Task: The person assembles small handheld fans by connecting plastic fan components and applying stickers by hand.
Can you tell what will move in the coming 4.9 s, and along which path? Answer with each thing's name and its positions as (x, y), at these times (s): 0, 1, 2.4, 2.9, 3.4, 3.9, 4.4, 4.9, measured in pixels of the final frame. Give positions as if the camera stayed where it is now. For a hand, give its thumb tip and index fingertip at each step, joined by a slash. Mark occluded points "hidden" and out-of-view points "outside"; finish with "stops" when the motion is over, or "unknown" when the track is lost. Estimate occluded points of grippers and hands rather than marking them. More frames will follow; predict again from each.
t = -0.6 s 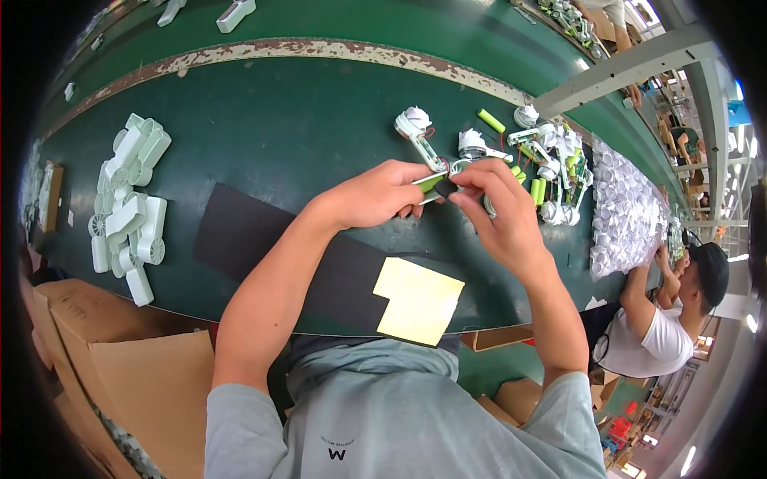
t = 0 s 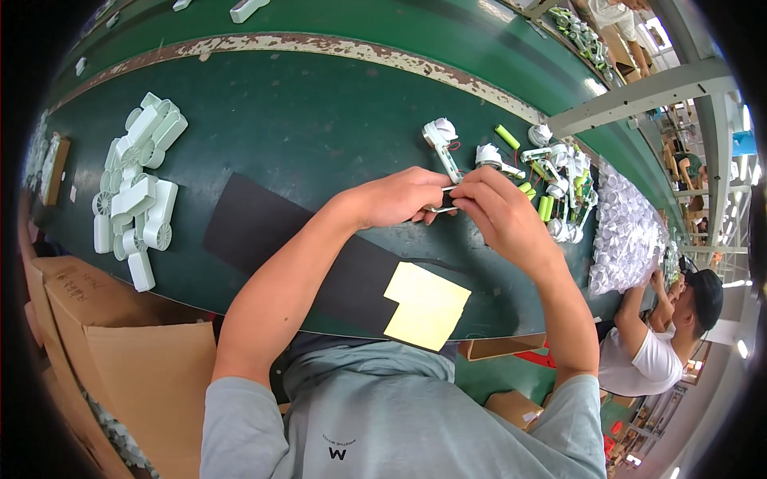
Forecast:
pale green fan housing with round grille: (445, 204) (483, 239) (467, 202) (470, 219) (473, 220) (464, 214) (464, 210) (462, 189)
white fan front with motor and circuit board: (442, 146) (472, 178) (470, 191) (476, 195) (483, 199) (472, 198) (475, 197) (474, 182)
left hand: (438, 201)/(458, 205) (476, 234)/(476, 251) (472, 212)/(451, 203) (474, 224)/(470, 206) (473, 233)/(471, 208) (465, 228)/(464, 197) (472, 225)/(469, 193) (475, 198)/(474, 173)
right hand: (464, 205)/(465, 194) (531, 158)/(487, 130) (481, 205)/(490, 183) (499, 204)/(505, 187) (508, 221)/(520, 209) (497, 223)/(511, 211) (503, 218)/(514, 212) (517, 166)/(495, 154)

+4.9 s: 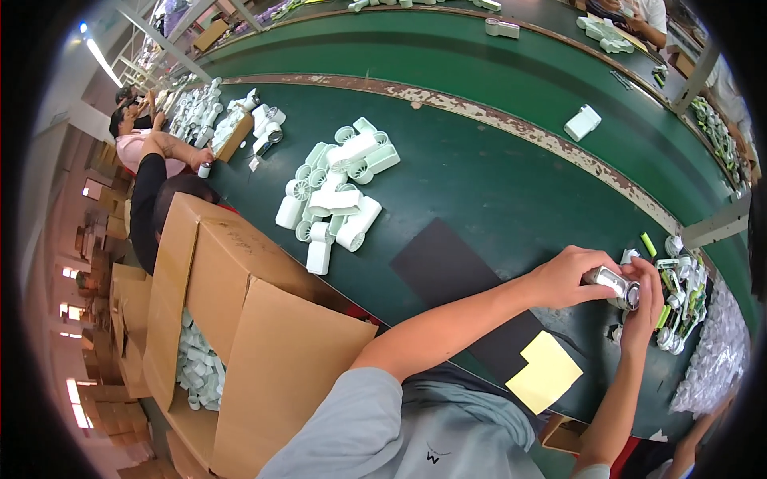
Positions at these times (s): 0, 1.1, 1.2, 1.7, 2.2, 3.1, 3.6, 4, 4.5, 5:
pale green fan housing with round grille: (605, 285) (598, 297) (597, 299) (594, 302) (600, 296) (611, 300) (611, 308) (614, 308) (601, 306) (602, 297)
white fan front with motor and circuit board: (616, 281) (602, 288) (601, 291) (599, 293) (605, 286) (607, 315) (607, 324) (609, 313) (611, 299) (611, 288)
left hand: (613, 294)/(618, 273) (612, 308)/(615, 288) (611, 310)/(612, 289) (607, 323)/(615, 290) (615, 295)/(613, 279) (607, 327)/(622, 287) (604, 332)/(617, 297) (608, 329)/(621, 295) (601, 304)/(605, 294) (600, 299)/(609, 285)
right hand: (650, 275)/(636, 261) (630, 285)/(598, 285) (627, 288)/(596, 285) (624, 289)/(596, 287) (629, 287)/(601, 281) (651, 297)/(631, 285) (655, 304)/(629, 297) (660, 299)/(631, 295) (646, 300)/(629, 284) (641, 295)/(630, 277)

